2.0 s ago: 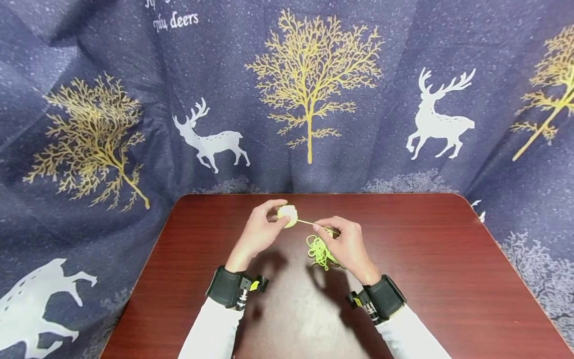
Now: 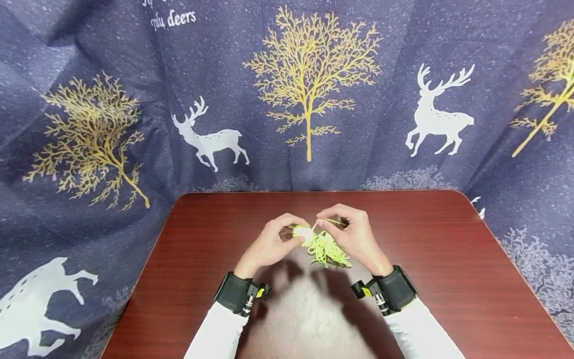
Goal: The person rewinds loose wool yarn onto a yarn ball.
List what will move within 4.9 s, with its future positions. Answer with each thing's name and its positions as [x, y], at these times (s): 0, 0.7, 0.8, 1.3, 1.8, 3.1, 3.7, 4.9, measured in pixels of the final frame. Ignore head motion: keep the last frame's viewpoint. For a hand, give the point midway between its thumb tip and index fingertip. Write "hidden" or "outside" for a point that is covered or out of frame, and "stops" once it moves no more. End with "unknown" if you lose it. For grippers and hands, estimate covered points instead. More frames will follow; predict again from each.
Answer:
small lime-green yarn ball: [303, 235] [308, 234] [306, 228] [286, 200] [286, 211] [305, 236] [289, 203] [310, 245]
left hand: [306, 235] [305, 233] [301, 227] [282, 201] [287, 211] [302, 236] [285, 203] [308, 244]
right hand: [318, 221] [313, 217] [311, 221] [303, 236] [311, 232] [319, 222] [307, 244] [326, 216]

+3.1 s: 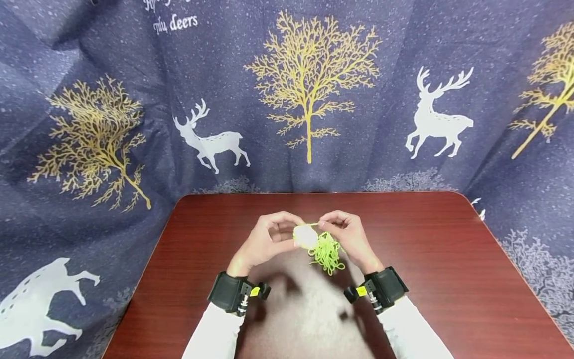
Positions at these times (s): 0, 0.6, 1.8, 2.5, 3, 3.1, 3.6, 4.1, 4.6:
small lime-green yarn ball: [305, 237] [289, 204] [309, 246] [309, 237] [294, 215] [293, 215] [294, 222] [298, 228] [302, 240]
left hand: [302, 236] [285, 204] [308, 245] [304, 235] [289, 215] [288, 214] [293, 221] [299, 225] [301, 241]
right hand: [319, 223] [307, 245] [326, 217] [316, 229] [305, 241] [304, 243] [305, 245] [305, 243] [313, 232]

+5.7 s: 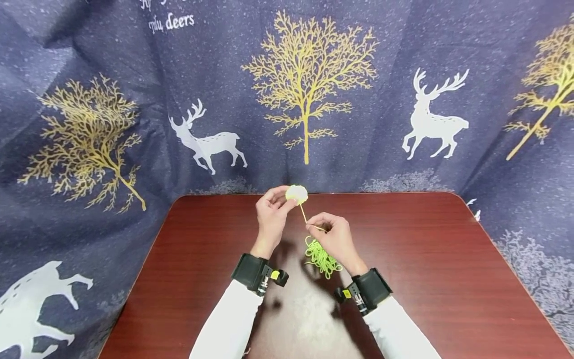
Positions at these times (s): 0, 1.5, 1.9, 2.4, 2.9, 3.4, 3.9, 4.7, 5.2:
small lime-green yarn ball: [297, 194] [304, 214] [299, 208] [302, 224] [307, 250] [309, 228] [298, 205] [303, 213] [307, 213]
loose tangle of lime-green yarn: [322, 256] [324, 261] [323, 264] [331, 270] [338, 269] [335, 268] stops
left hand: [293, 195] [300, 215] [297, 208] [302, 226] [306, 250] [306, 228] [296, 205] [301, 210] [305, 212]
right hand: [307, 227] [312, 224] [308, 234] [314, 228] [322, 208] [316, 218] [304, 228] [313, 215] [314, 218]

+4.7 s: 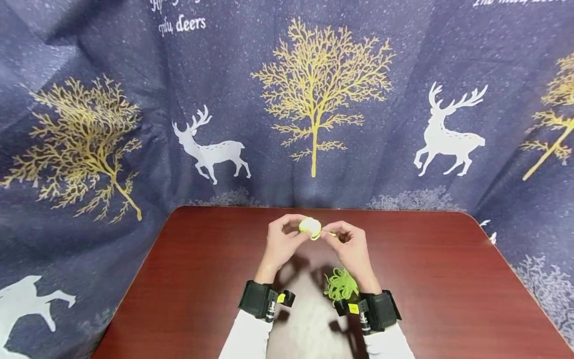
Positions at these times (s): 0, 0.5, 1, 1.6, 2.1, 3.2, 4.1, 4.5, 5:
small lime-green yarn ball: [310, 227] [315, 228] [318, 242] [317, 253] [308, 227] [312, 243] [308, 225] stops
left hand: [308, 224] [313, 227] [318, 242] [315, 249] [305, 224] [311, 240] [307, 224] [304, 218] [306, 219]
right hand: [322, 231] [323, 233] [325, 238] [328, 229] [309, 246] [322, 233] [322, 224] [318, 217] [316, 214]

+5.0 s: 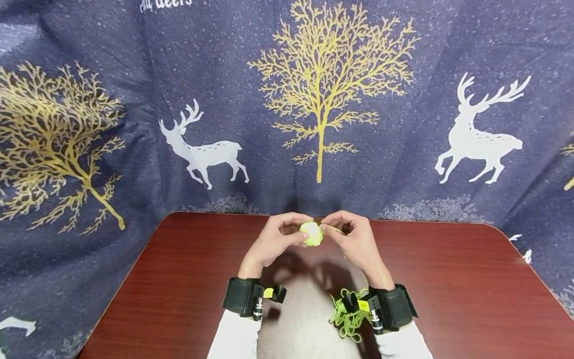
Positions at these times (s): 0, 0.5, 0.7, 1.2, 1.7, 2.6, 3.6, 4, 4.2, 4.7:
small lime-green yarn ball: [311, 234] [313, 234] [299, 208] [306, 223] [319, 249] [308, 210] [318, 241] [307, 215] stops
left hand: [310, 231] [308, 231] [293, 207] [305, 221] [315, 245] [304, 208] [318, 241] [300, 213] stops
right hand: [321, 227] [320, 227] [314, 229] [310, 234] [320, 225] [311, 234] [328, 221] [317, 232] [316, 234] [314, 240]

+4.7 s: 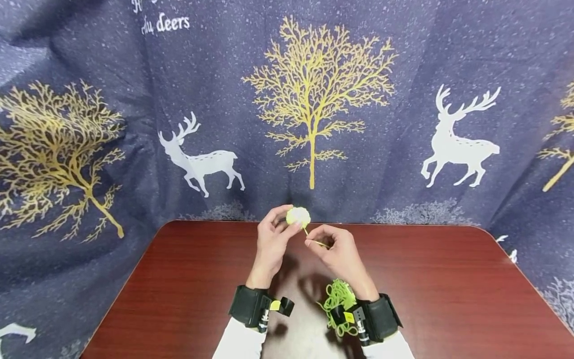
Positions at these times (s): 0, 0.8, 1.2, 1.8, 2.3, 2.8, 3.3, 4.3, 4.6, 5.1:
small lime-green yarn ball: [299, 217] [304, 225] [313, 245] [303, 221] [301, 227] [310, 252] [301, 234] [302, 237] [307, 254] [299, 233]
loose tangle of lime-green yarn: [339, 306] [337, 297] [339, 296] [336, 296] [330, 294] stops
left hand: [296, 215] [304, 224] [312, 243] [296, 220] [300, 226] [310, 251] [295, 233] [303, 235] [307, 252] [292, 231]
right hand: [307, 242] [308, 241] [323, 231] [311, 235] [306, 240] [318, 232] [314, 236] stops

